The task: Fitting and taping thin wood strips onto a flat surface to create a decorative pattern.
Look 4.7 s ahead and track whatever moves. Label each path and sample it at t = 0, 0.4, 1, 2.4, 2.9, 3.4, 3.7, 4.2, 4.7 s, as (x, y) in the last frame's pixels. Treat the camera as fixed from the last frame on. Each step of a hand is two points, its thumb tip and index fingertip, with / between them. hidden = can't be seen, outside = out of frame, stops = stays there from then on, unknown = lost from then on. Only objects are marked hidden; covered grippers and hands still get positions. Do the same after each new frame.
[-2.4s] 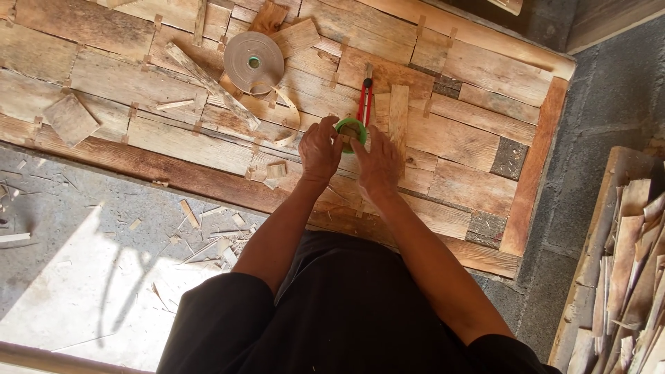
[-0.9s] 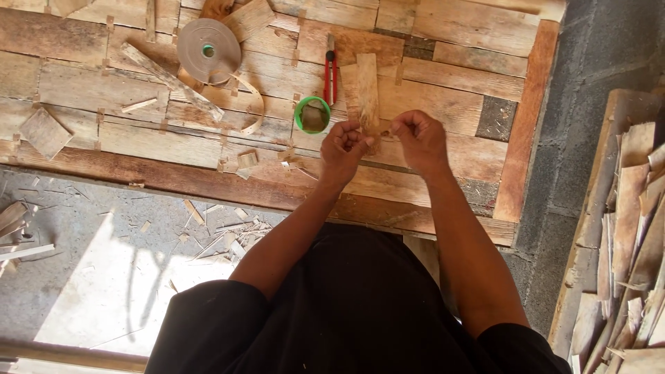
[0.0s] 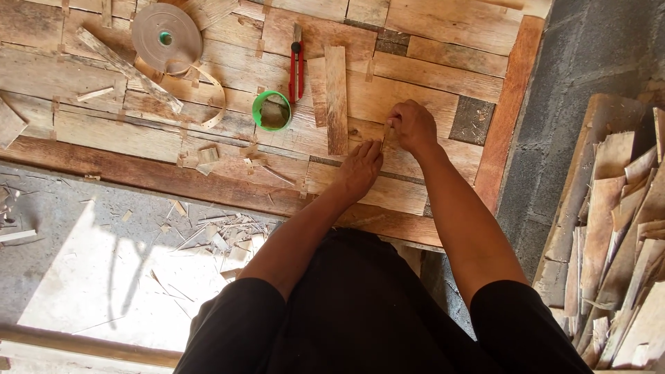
short brown paper tape piece: hidden hidden hidden hidden hidden (252, 160) (241, 158) (222, 171) (249, 146)
left hand: (369, 171)/(379, 151) (377, 163)/(386, 143) (374, 163)/(387, 140) (369, 167)/(376, 147) (311, 194)/(307, 177) (238, 193)/(230, 184) (222, 193)/(215, 184) (228, 174)/(227, 163) (247, 146)/(250, 145)
right hand: (389, 119)/(392, 122) (388, 120)/(391, 122) (386, 119)/(395, 115) (384, 140)/(393, 115) (406, 115)/(406, 106) (284, 172)/(271, 162) (274, 179)/(247, 167) (227, 174)/(228, 170) (262, 147)/(263, 142)

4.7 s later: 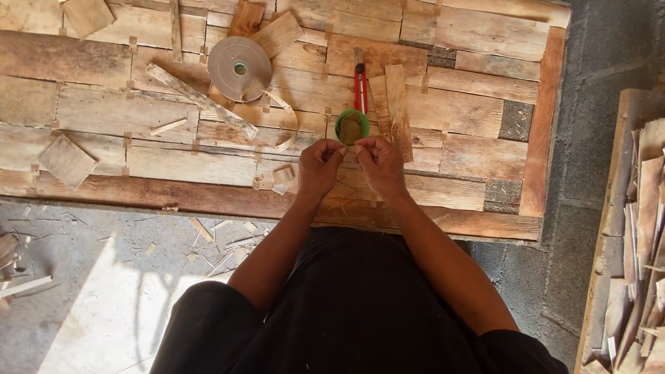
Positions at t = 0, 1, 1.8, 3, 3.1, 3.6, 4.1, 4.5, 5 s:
short brown paper tape piece: (350, 149) (352, 137) (361, 136) (354, 136) (352, 136) (354, 140) (375, 145) (424, 159) (501, 160)
left hand: (344, 149)/(343, 149) (352, 138)/(327, 126) (343, 127)/(325, 119) (348, 131)/(345, 110) (346, 132)/(344, 111) (346, 133)/(343, 112) (366, 142)/(354, 120) (412, 157)/(405, 137) (491, 158)/(484, 138)
right hand: (359, 149)/(357, 145) (356, 136)/(366, 126) (370, 137)/(382, 128) (365, 168)/(357, 136) (366, 166)/(361, 134) (366, 154)/(363, 137) (383, 150)/(383, 148) (435, 164)/(433, 157) (509, 160)/(507, 161)

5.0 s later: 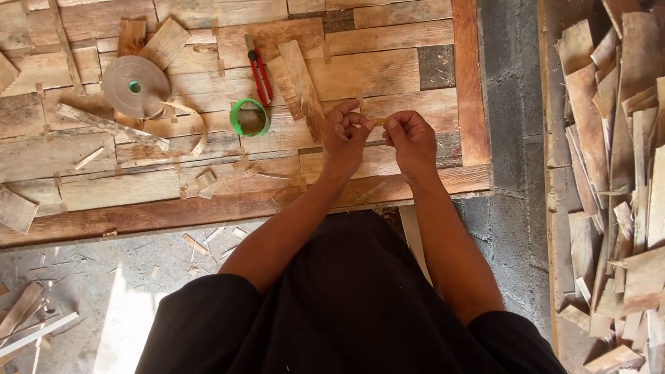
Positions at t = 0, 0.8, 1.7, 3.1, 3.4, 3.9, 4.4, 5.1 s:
short brown paper tape piece: (377, 123) (484, 164) (482, 168) (484, 168) (482, 167) (484, 168) (477, 164) (477, 164)
left hand: (371, 123)/(360, 103) (419, 222)/(428, 200) (448, 203)/(462, 182) (454, 214)/(465, 187) (453, 215)/(464, 189) (452, 216)/(467, 186) (457, 213)/(465, 185) (368, 192)/(361, 181)
right hand: (390, 120)/(390, 121) (473, 165)/(473, 167) (470, 164)/(466, 167) (464, 169)/(474, 162) (464, 173)/(476, 163) (469, 166)/(473, 165) (465, 193)/(481, 182) (457, 159)/(472, 141)

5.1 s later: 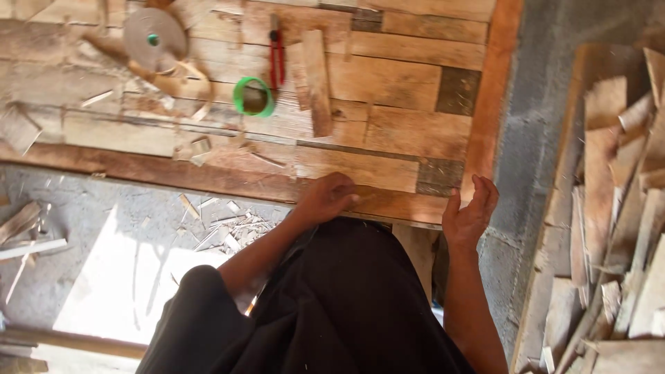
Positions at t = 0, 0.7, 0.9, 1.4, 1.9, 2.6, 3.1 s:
short brown paper tape piece: (238, 142) (238, 142) (224, 144) (208, 152) (220, 122) (238, 110) (252, 116)
left hand: (356, 201)/(353, 188) (216, 153)/(219, 148) (207, 158)/(210, 153) (206, 158)/(204, 150) (220, 123)/(221, 121) (250, 114)/(227, 103) (253, 108)/(238, 107)
right hand: (457, 191)/(476, 176) (278, 172)/(265, 157) (260, 162)/(238, 148) (220, 152)/(218, 146) (237, 127)/(234, 122) (245, 110)/(253, 101) (259, 118)/(263, 105)

